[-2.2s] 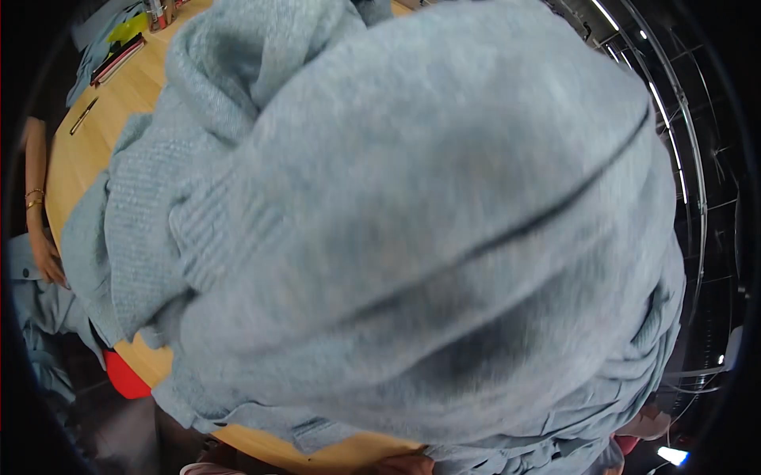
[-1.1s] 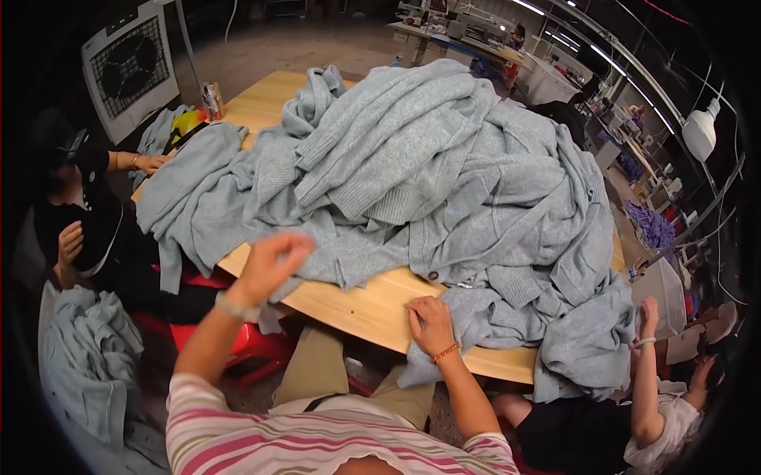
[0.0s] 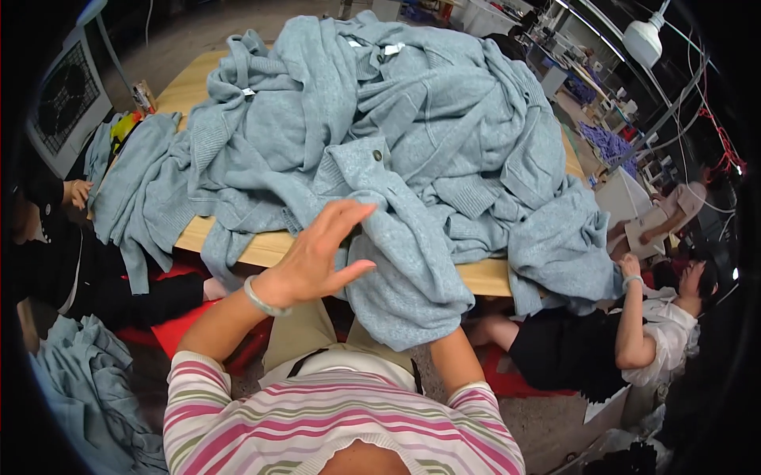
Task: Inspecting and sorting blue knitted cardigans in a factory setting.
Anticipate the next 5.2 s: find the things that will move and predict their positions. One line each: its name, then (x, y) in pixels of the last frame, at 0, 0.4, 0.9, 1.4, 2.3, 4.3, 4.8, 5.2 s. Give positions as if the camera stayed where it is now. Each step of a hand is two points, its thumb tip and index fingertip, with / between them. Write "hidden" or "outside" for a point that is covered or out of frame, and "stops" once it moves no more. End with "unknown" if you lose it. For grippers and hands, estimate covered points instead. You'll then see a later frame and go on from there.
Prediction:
light blue knitted cardigan: (392, 249) (401, 253) (549, 165) (384, 228) (389, 226) (358, 262) (372, 243) (372, 235)
left hand: (368, 267)/(376, 213) (392, 236)/(419, 210) (335, 49)/(356, 41) (303, 227)/(299, 197) (337, 261)/(340, 251) (231, 234)/(236, 233) (242, 223)/(245, 226) (320, 182)/(313, 166)
right hand: (389, 264)/(398, 230) (433, 246)/(448, 200) (525, 239)/(566, 194) (411, 271)/(425, 215) (426, 290)/(432, 278) (400, 335)/(400, 325) (448, 297)/(443, 292) (456, 206)/(454, 205)

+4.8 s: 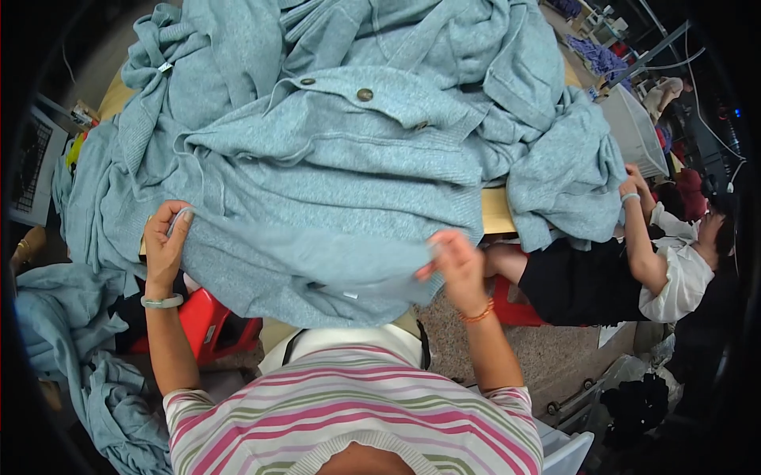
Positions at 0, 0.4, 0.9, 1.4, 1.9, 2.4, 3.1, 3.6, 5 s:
light blue knitted cardigan: (339, 190) (337, 178) (349, 185) (338, 203) (326, 198) (337, 200) (356, 197) (333, 201) (337, 195)
left hand: (185, 210)/(190, 211) (262, 134)/(250, 119) (276, 137)/(271, 121) (284, 194)/(280, 184) (295, 241)/(290, 224) (300, 259)/(300, 243) (313, 195)/(313, 192) (328, 238)/(330, 207) (368, 245)/(380, 222)
right hand: (439, 244)/(432, 238) (434, 130)/(432, 129) (546, 112)/(525, 100) (502, 161)/(512, 177) (336, 226)/(326, 209) (327, 250)/(322, 243) (319, 218)/(322, 203) (336, 225)/(335, 207) (388, 237)/(381, 225)

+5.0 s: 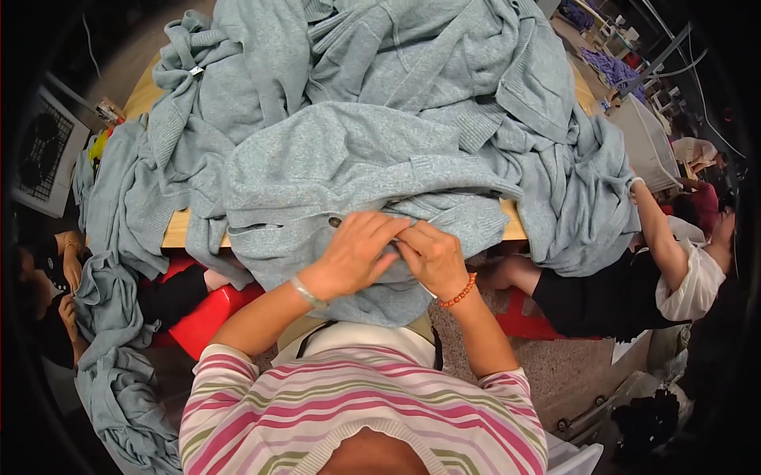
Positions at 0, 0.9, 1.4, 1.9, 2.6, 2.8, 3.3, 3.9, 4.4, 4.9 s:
left hand: (385, 250)/(397, 227) (390, 194)/(384, 175) (397, 216)/(393, 216) (385, 232)/(391, 217) (383, 231)/(387, 225) (374, 220)/(378, 207) (426, 258)/(435, 250) (447, 180)/(451, 162) (459, 166)/(455, 153) (445, 227)/(445, 220)
right hand: (404, 243)/(398, 232) (402, 239)/(400, 230) (402, 230)/(401, 215) (399, 235)/(397, 216) (404, 244)/(400, 235) (448, 240)/(450, 233) (450, 263)/(447, 256) (439, 254)/(442, 245) (446, 239)/(447, 230) (452, 242)/(451, 234)

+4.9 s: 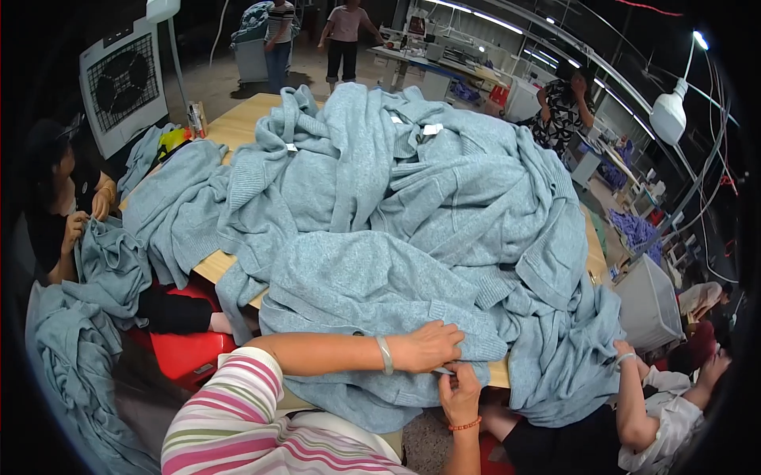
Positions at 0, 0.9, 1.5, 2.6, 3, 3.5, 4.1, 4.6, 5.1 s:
light blue knitted cardigan: (375, 321) (366, 318) (364, 324) (390, 323) (387, 328) (408, 340) (409, 344) (389, 335) (385, 329)
left hand: (446, 361)/(447, 355) (451, 367)/(454, 356) (438, 362)/(440, 358) (433, 358)/(443, 352) (457, 367)/(469, 359) (455, 359)/(453, 355) (436, 362)/(451, 355) (443, 354)/(445, 352) (444, 359)/(443, 355)
right hand: (447, 374)/(449, 368) (454, 372)/(463, 357) (447, 377)/(449, 363) (461, 391)/(463, 385) (451, 386)/(454, 380) (442, 376)/(451, 371) (443, 367)/(456, 359) (446, 369)/(449, 360) (444, 374)/(445, 370)

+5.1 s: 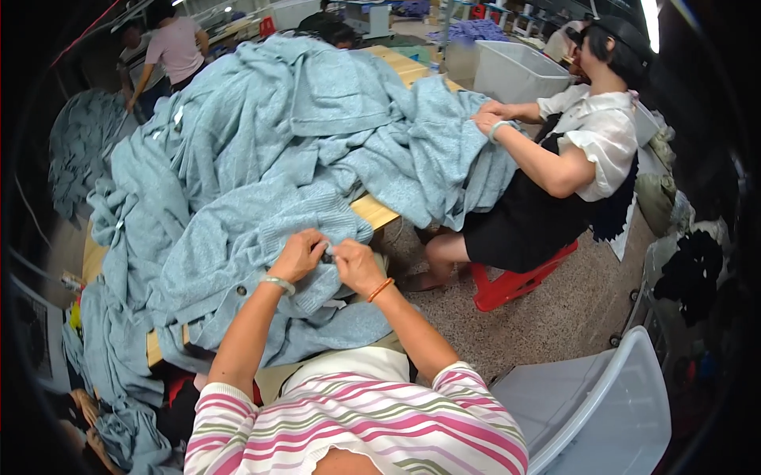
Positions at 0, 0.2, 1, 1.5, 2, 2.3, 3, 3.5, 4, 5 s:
light blue knitted cardigan: (262, 267) (262, 268) (254, 264) (429, 195) (700, 394) (639, 297) hidden hidden hidden hidden
light blue knitted cardigan: (149, 196) (149, 196) (149, 196) (149, 196) (149, 196) (149, 196) (149, 204) (189, 266) (212, 254) (199, 206)
left hand: (325, 245)/(324, 243) (322, 258)/(321, 240) (236, 347)/(233, 337) (238, 287)/(233, 272) (253, 272)/(249, 258) (210, 271)/(195, 257) (182, 206)/(179, 206) (318, 301)/(310, 289) (242, 301)/(204, 270) unknown
right hand: (338, 256)/(335, 252) (347, 248)/(355, 253) (249, 329)/(218, 280) (519, 216)/(539, 205) unknown

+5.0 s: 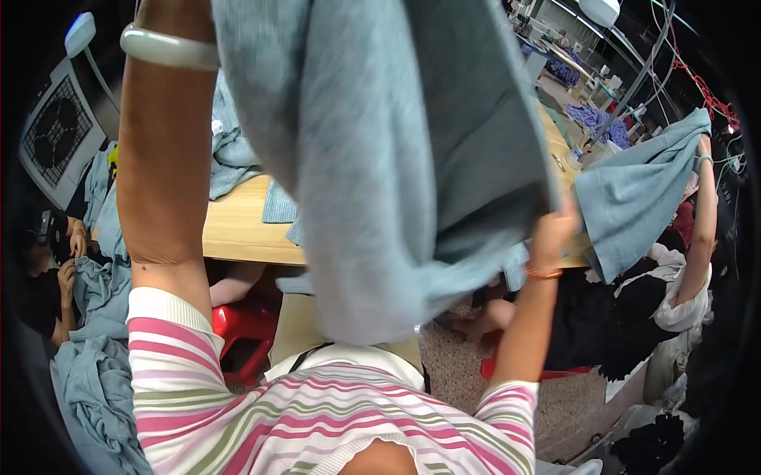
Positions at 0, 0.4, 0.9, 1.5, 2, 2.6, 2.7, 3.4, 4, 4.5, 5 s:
light blue knitted cardigan: (380, 166) (370, 191) (317, 232) (318, 224) (330, 226) (320, 222) (318, 219) (338, 225) (318, 200) (335, 206) (321, 194)
left hand: outside (231, 153)/(260, 148) (222, 249)/(251, 237) (307, 316)/(306, 278) (261, 255)/(257, 252) (242, 223)/(237, 225) (240, 222)/(235, 225) (277, 206)/(277, 190) (262, 188)/(248, 160) (279, 245)/(282, 214) (243, 181)/(251, 191)
right hand: (542, 205)/(544, 175) (521, 13)/(520, 28) (302, 260)/(300, 247) (304, 307)/(299, 300) (435, 299)/(440, 288) (444, 275)/(455, 273) (439, 280)/(449, 274) (421, 215)/(427, 201) (437, 195)/(445, 180) (449, 212)/(451, 200) (475, 180)/(469, 175)

